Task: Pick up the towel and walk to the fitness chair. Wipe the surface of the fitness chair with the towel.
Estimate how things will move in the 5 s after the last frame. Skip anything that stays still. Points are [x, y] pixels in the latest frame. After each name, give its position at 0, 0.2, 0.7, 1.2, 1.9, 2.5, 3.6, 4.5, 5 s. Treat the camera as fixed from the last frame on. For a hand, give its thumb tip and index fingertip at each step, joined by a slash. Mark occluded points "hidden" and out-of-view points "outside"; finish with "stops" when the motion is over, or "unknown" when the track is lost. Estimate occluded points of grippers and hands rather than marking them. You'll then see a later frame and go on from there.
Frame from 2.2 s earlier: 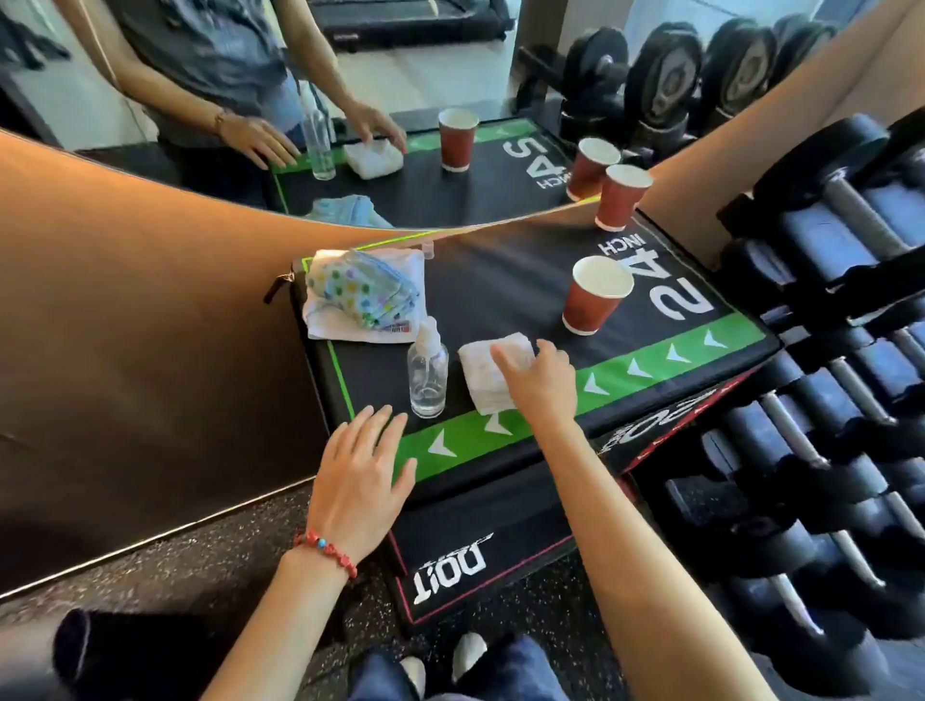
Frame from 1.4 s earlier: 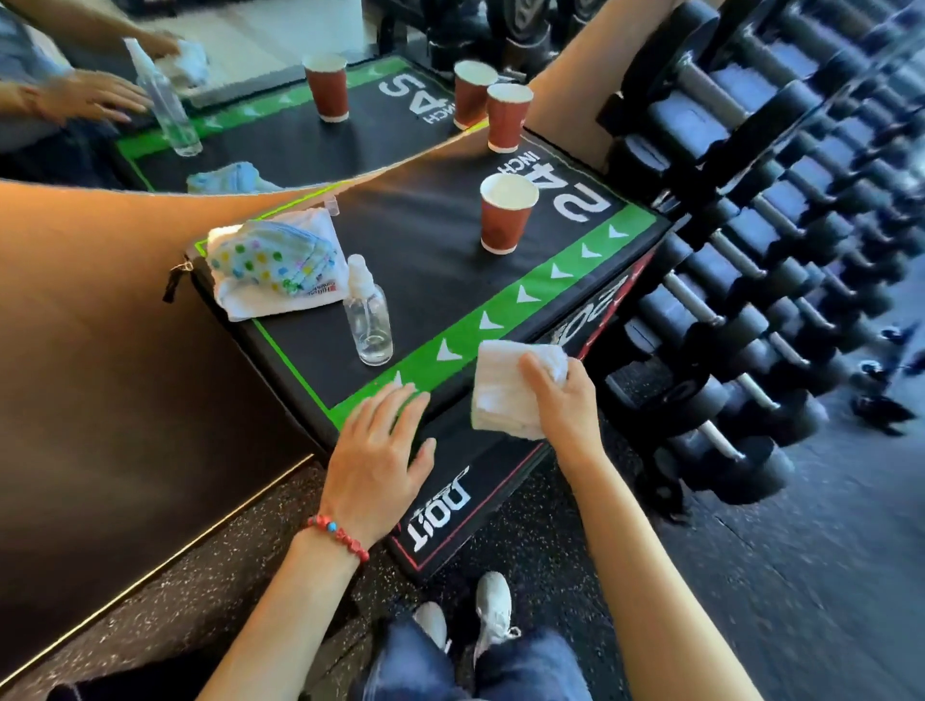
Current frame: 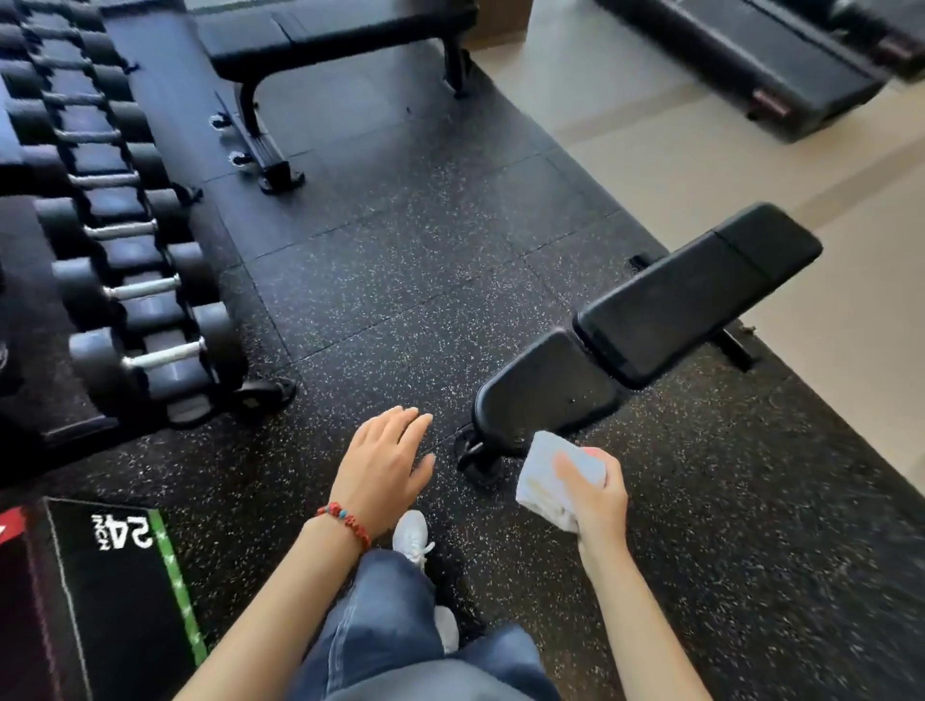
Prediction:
white folded towel: [558, 481] [562, 437] [549, 396] [537, 412] [540, 379] [532, 371] [558, 351] [597, 382] [591, 379]
left hand: [430, 455]/[421, 431] [450, 400]/[441, 386] [487, 384]/[477, 378] [492, 404]/[485, 391] [486, 407]/[489, 391] [485, 408]/[487, 390] [511, 400]/[509, 380] [537, 394]/[537, 374] [543, 392]/[542, 372]
right hand: [555, 454]/[572, 451] [560, 413]/[579, 413] [546, 384]/[560, 378] [531, 410]/[537, 399] [536, 373]/[548, 366] [518, 366]/[537, 360] [548, 347]/[564, 339] [589, 372]/[605, 372] [583, 370]/[598, 367]

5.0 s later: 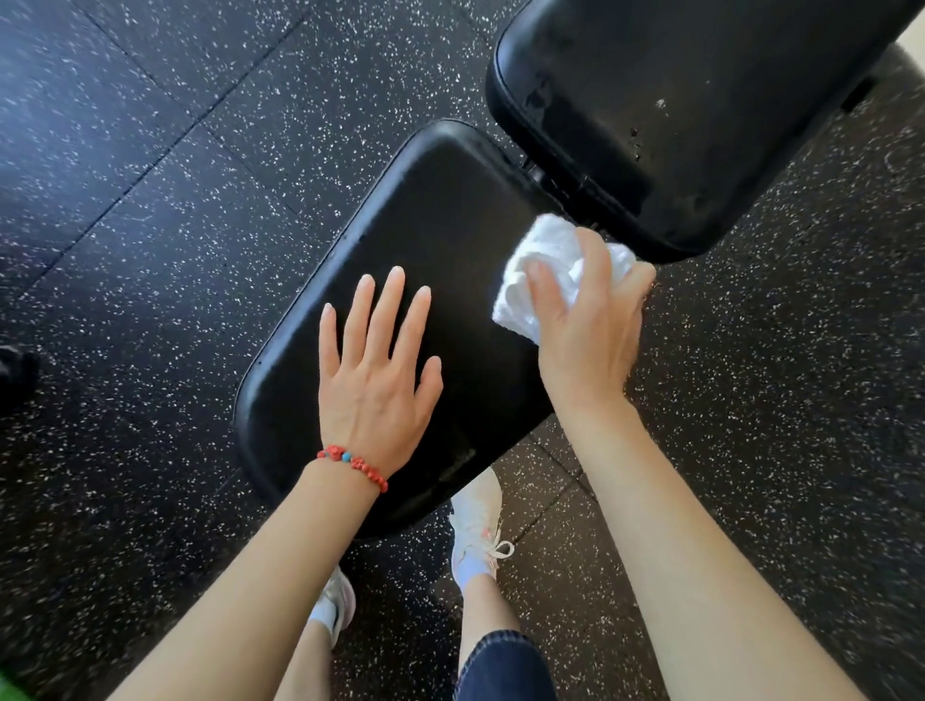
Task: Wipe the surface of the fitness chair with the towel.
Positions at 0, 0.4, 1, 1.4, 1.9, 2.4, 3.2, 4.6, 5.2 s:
white folded towel: [558, 278] [483, 184] [595, 249] [679, 184] [571, 81] [607, 102] outside outside outside
left hand: [425, 351]/[415, 289] [425, 350]/[415, 287] [435, 341]/[421, 279] [518, 229]/[494, 174] [515, 220]/[490, 175] [517, 218]/[492, 171] [577, 147]/[549, 92] [625, 115]/[596, 53] [628, 102]/[594, 45]
right hand: [530, 260]/[575, 233] [456, 168]/[500, 129] [562, 238]/[608, 198] [631, 189]/[687, 146] [535, 82]/[581, 47] [571, 98]/[620, 69] outside outside outside

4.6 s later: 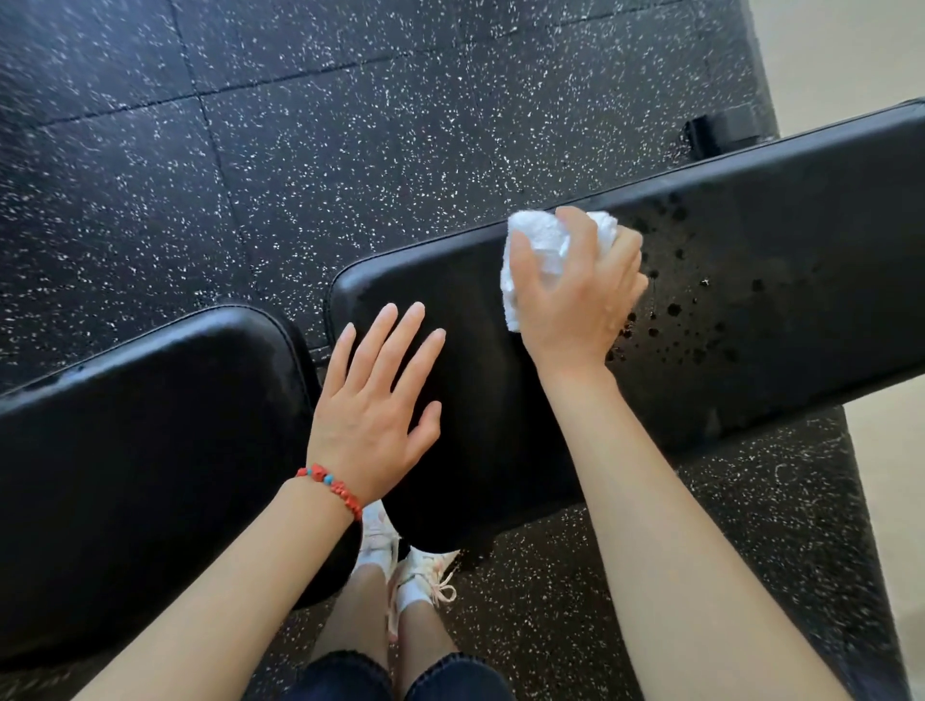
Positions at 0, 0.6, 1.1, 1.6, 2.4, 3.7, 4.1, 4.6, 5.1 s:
white folded towel: [555, 264] [587, 220] [660, 211] [661, 257] [681, 362] [729, 342] [793, 205] [693, 194] [781, 183]
left hand: [429, 393]/[433, 325] [434, 386]/[432, 319] [480, 353]/[474, 287] [479, 351]/[472, 286] [483, 352]/[479, 287] [630, 328]/[634, 268] [629, 327]/[633, 267] [627, 325]/[617, 265] [654, 315]/[643, 256]
right hand: [515, 232]/[556, 223] [552, 187]/[586, 182] [632, 180]/[657, 178] [628, 233]/[657, 227] [652, 330]/[682, 327] [716, 309]/[737, 304] [777, 172]/[791, 176] [684, 165]/[696, 159] [765, 154]/[777, 150]

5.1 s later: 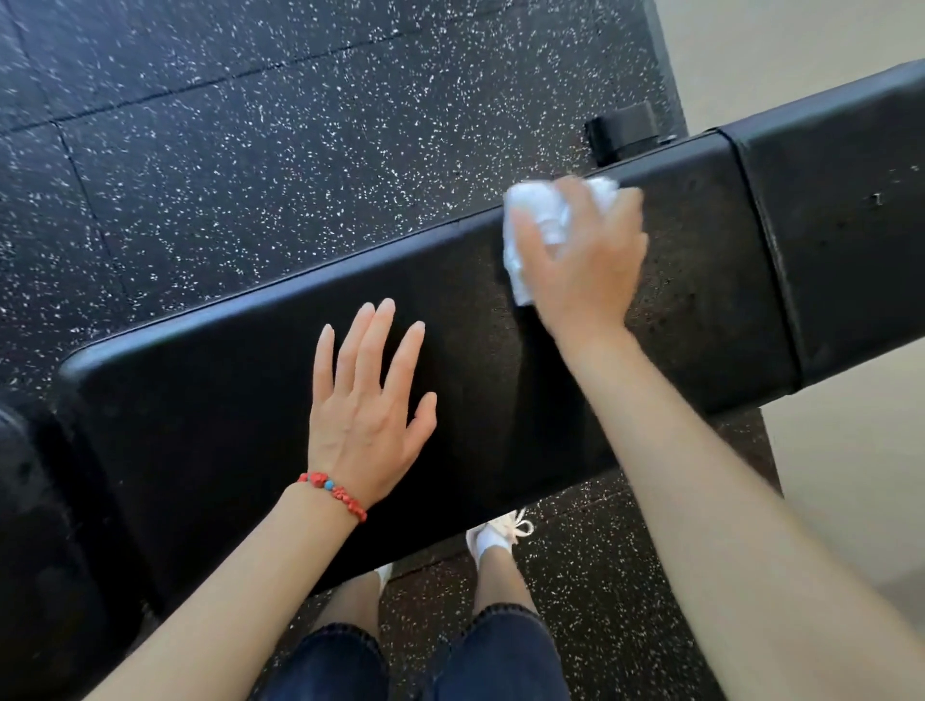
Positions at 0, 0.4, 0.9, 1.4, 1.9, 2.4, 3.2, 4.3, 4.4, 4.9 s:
white folded towel: [555, 234] [680, 169] [698, 188] [696, 266] [727, 322] [755, 346] [853, 252] [875, 191] [897, 140] [905, 122]
left hand: [422, 382]/[407, 320] [473, 349]/[453, 285] [472, 348]/[452, 284] [520, 369]/[514, 306] [525, 369]/[517, 307] [584, 356]/[588, 295] [706, 259]/[693, 200] [762, 211]/[759, 148] stops
right hand: [524, 208]/[555, 196] [659, 136]/[684, 124] [670, 170]/[691, 159] [669, 245]/[690, 237] [701, 300]/[724, 297] [745, 315]/[761, 317] [843, 215]/[853, 213] [867, 148]/[872, 161] [891, 99]/[902, 115] [903, 81]/[905, 99]

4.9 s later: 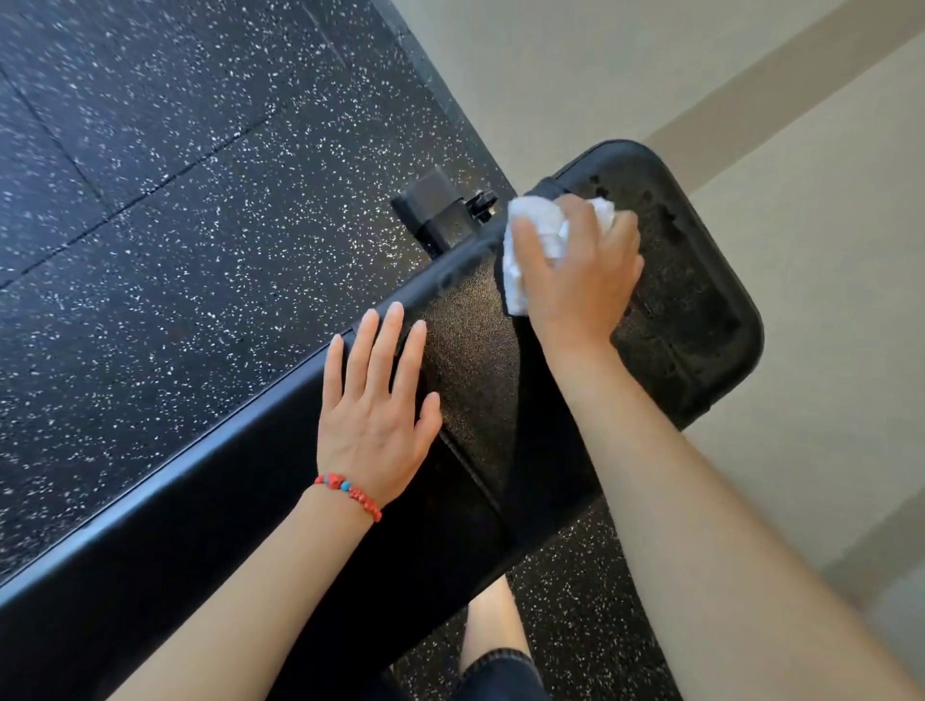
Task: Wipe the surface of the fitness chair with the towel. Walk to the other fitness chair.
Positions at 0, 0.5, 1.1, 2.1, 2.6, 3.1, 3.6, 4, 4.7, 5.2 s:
white folded towel: [554, 249] [606, 303] [659, 344] [595, 196] [642, 194] [754, 353] [826, 615] outside outside outside
left hand: [427, 382]/[411, 317] [503, 376]/[494, 313] [535, 379]/[526, 315] [537, 339]/[515, 278] [573, 345]/[548, 282] [581, 353]/[551, 291] [635, 525]/[586, 433] outside/[900, 668] outside outside
right hand: [521, 223]/[556, 216] [575, 279]/[604, 270] [639, 323]/[666, 316] [571, 176]/[593, 165] [618, 175]/[633, 162] [741, 335]/[738, 317] [851, 568]/[865, 559] outside outside outside

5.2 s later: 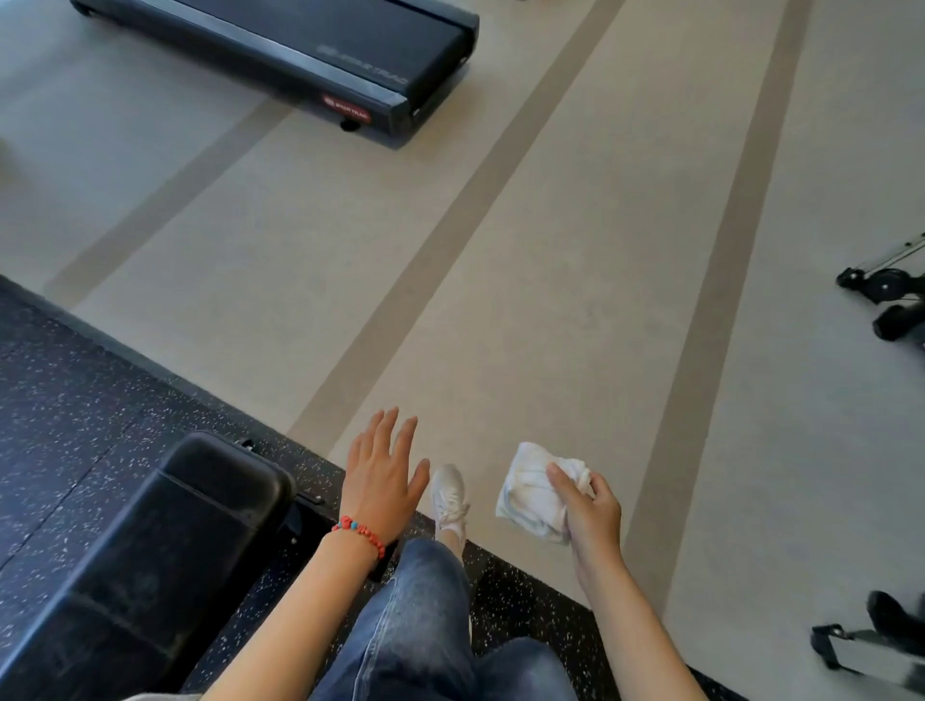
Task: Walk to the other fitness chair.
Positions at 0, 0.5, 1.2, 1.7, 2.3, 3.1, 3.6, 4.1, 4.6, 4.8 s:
white folded towel: [542, 493] [494, 282] [332, 137] [192, 117] outside outside outside outside outside outside
left hand: [425, 461]/[410, 437] [397, 295]/[382, 290] [247, 169]/[232, 189] [117, 150]/[105, 170] outside outside outside outside outside outside
right hand: [547, 469]/[557, 472] [496, 261]/[502, 266] [318, 120]/[325, 122] [176, 101]/[185, 107] outside outside outside outside outside outside

